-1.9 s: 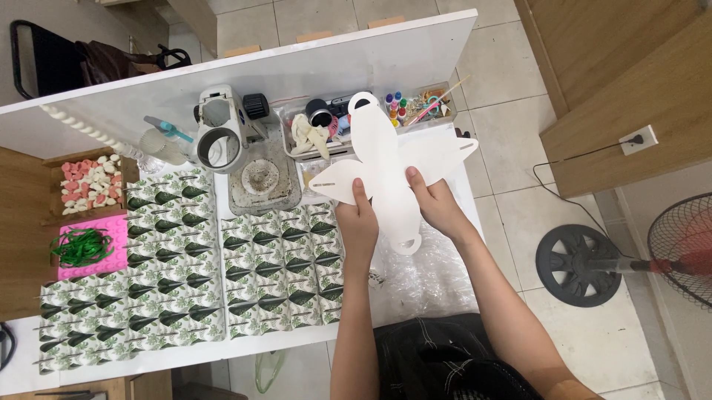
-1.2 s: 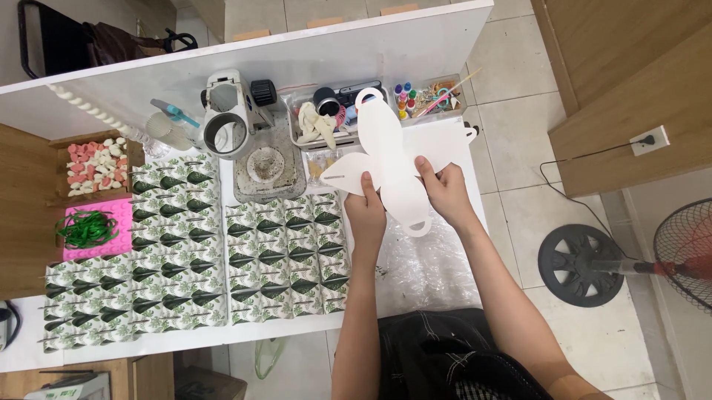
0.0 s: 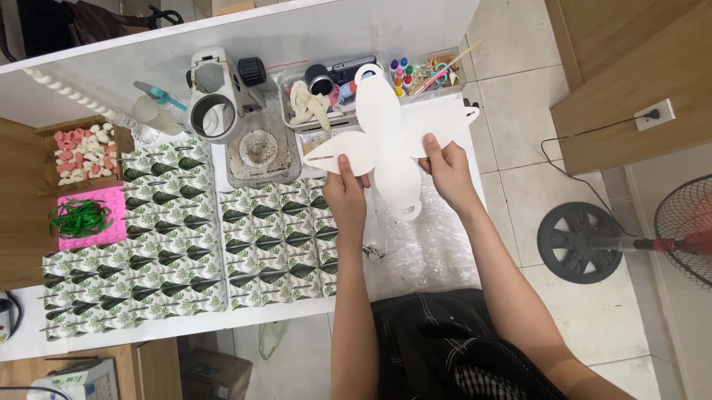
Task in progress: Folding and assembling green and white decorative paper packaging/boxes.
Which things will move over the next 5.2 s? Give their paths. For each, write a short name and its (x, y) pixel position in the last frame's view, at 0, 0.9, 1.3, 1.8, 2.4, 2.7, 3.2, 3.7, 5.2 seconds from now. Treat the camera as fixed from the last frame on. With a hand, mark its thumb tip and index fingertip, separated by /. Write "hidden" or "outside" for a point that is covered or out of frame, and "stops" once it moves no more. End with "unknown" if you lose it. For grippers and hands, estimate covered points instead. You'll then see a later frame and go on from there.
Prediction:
green and white petal-fold paper box: (388, 150) (397, 166) (402, 162) (387, 142) (387, 146) (383, 151) (379, 154) (379, 153) (409, 193)
left hand: (344, 158)/(363, 176) (375, 167)/(361, 176) (275, 200)/(261, 182) (356, 155)/(372, 150) (359, 151)/(372, 151) (356, 159)/(370, 177) (341, 165)/(355, 165) (333, 167)/(350, 177) (344, 155)/(338, 151)
right hand: (432, 132)/(427, 158) (421, 156)/(429, 95) (432, 134)/(429, 138) (429, 131)/(424, 129) (413, 141)/(413, 172) (406, 147)/(425, 184) (406, 144)/(410, 177) (414, 140)/(411, 171) (469, 177)/(478, 172)

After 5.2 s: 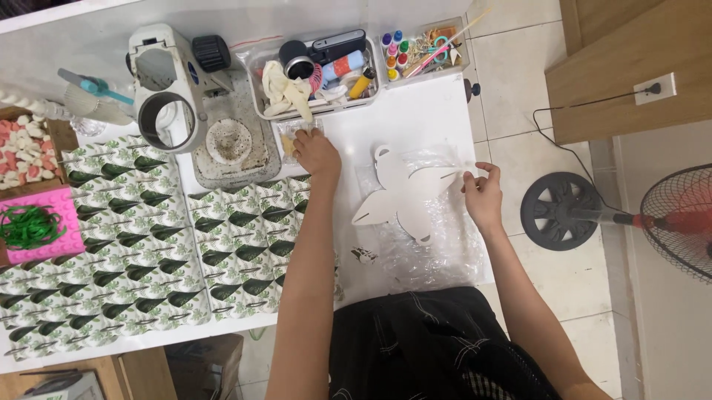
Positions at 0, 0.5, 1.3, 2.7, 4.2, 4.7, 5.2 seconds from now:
green and white petal-fold paper box: (404, 198) (404, 198) (388, 196) (416, 210) stops
clear packet with yellow triangular piece: (308, 136) (330, 142) (414, 188) (410, 206) (417, 209) hidden hidden
left hand: (324, 139)/(315, 134) (343, 152)/(322, 141) (374, 165)/(361, 156) (394, 219)/(356, 212) (413, 214)/(411, 187) (429, 227)/(420, 191) (424, 227)/(421, 193)
right hand: (467, 174)/(477, 167) (483, 164)/(492, 156) (432, 192)/(425, 184) (424, 206)/(430, 198) (431, 222)/(437, 205) (435, 228)/(433, 208) (427, 220)/(425, 210)

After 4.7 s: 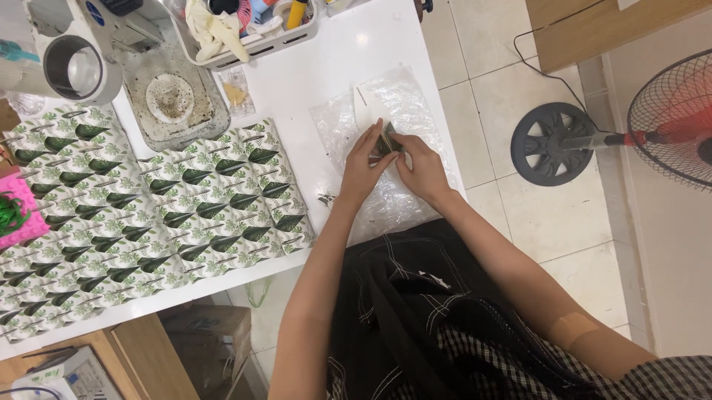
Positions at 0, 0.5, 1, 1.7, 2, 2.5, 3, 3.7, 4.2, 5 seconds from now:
green and white petal-fold paper box: (382, 142) (380, 143) (381, 149) (374, 148) (373, 149) (377, 147) (380, 147) (391, 148) stops
left hand: (396, 155)/(381, 118) (392, 157)/(382, 120) (375, 151)/(375, 146) (354, 162)/(316, 152) (351, 167)/(309, 160) (367, 157)/(368, 137) (380, 156)/(385, 140) (392, 151)/(389, 140) (383, 156)/(390, 144) (385, 162)/(386, 153)
right hand: (400, 154)/(396, 133) (392, 147)/(389, 138) (389, 150)/(387, 142) (387, 148)/(390, 146) (388, 147)/(390, 147) (387, 148)/(392, 147) (394, 149)/(390, 141) (398, 147)/(405, 141) (400, 150)/(402, 149) (399, 148)/(402, 150)

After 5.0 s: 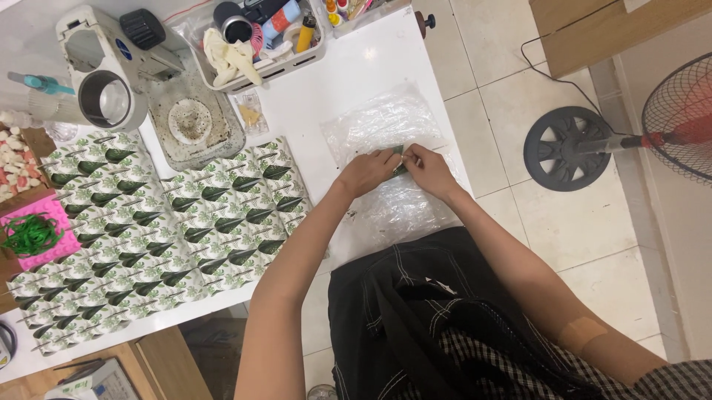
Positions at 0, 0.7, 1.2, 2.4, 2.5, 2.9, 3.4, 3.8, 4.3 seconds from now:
green and white petal-fold paper box: (398, 160) (380, 159) (378, 154) (379, 158) (379, 158) (379, 158) (379, 159) (380, 158) (385, 156)
left hand: (391, 171)/(392, 162) (330, 159)/(328, 159) (345, 183)/(309, 181) (376, 169)/(377, 151) (376, 168)/(377, 150) (377, 168)/(377, 152) (379, 166)/(378, 151) (379, 167)/(379, 153) (386, 162)/(384, 149)
right hand: (403, 157)/(407, 159) (388, 151)/(381, 145) (394, 151)/(390, 146) (386, 161)/(382, 149) (387, 161)/(382, 149) (387, 160)/(382, 147) (386, 160)/(382, 149) (389, 161)/(384, 147) (392, 155)/(394, 152)

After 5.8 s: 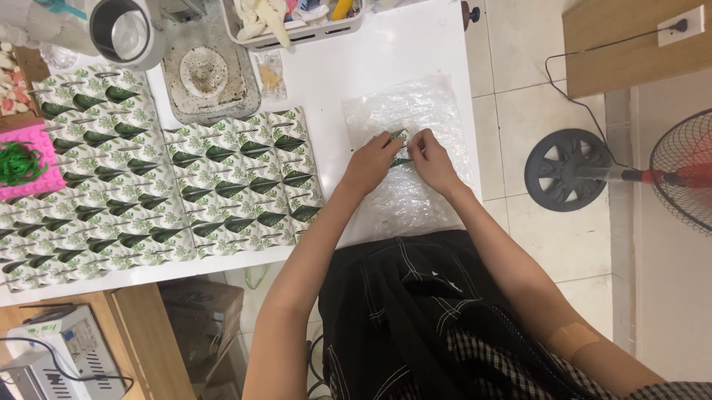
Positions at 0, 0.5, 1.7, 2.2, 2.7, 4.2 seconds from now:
green and white petal-fold paper box: (400, 148) (387, 149) (275, 144) stops
bunch of small paper scraps: hidden (333, 200) (333, 200) hidden hidden (338, 237)
left hand: (395, 153)/(400, 143) (392, 152)/(378, 138) (347, 255)/(343, 249) (357, 247)/(359, 246) (344, 243)/(364, 233) (332, 225)/(360, 239)
right hand: (410, 144)/(414, 146) (402, 148)/(399, 129) (338, 157)/(328, 152) (344, 223)/(330, 195) (357, 248)/(333, 214) (342, 228)/(334, 223)

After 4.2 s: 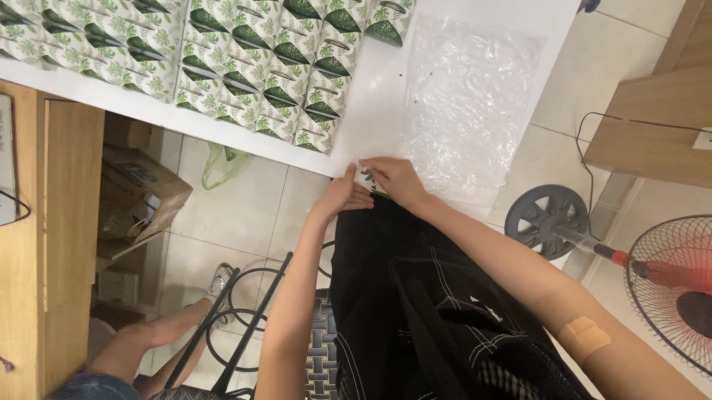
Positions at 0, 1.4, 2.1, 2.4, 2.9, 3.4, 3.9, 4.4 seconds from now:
bunch of small paper scraps: (368, 176) (361, 176) (331, 204) (335, 204) (333, 207) (354, 192) (366, 182) hidden
left hand: (351, 163)/(368, 194) (353, 160)/(369, 160) (334, 182)/(331, 193) (340, 183)/(337, 195) (339, 186)/(336, 197) (353, 174)/(367, 178) (368, 161)/(379, 169) (367, 160)/(352, 177)
right hand: (369, 170)/(363, 161) (377, 157)/(363, 141) (369, 186)/(367, 153) (373, 186)/(367, 171) (386, 191)/(380, 184) (372, 173)/(370, 168) (389, 168)/(379, 160) (408, 194)/(408, 174)

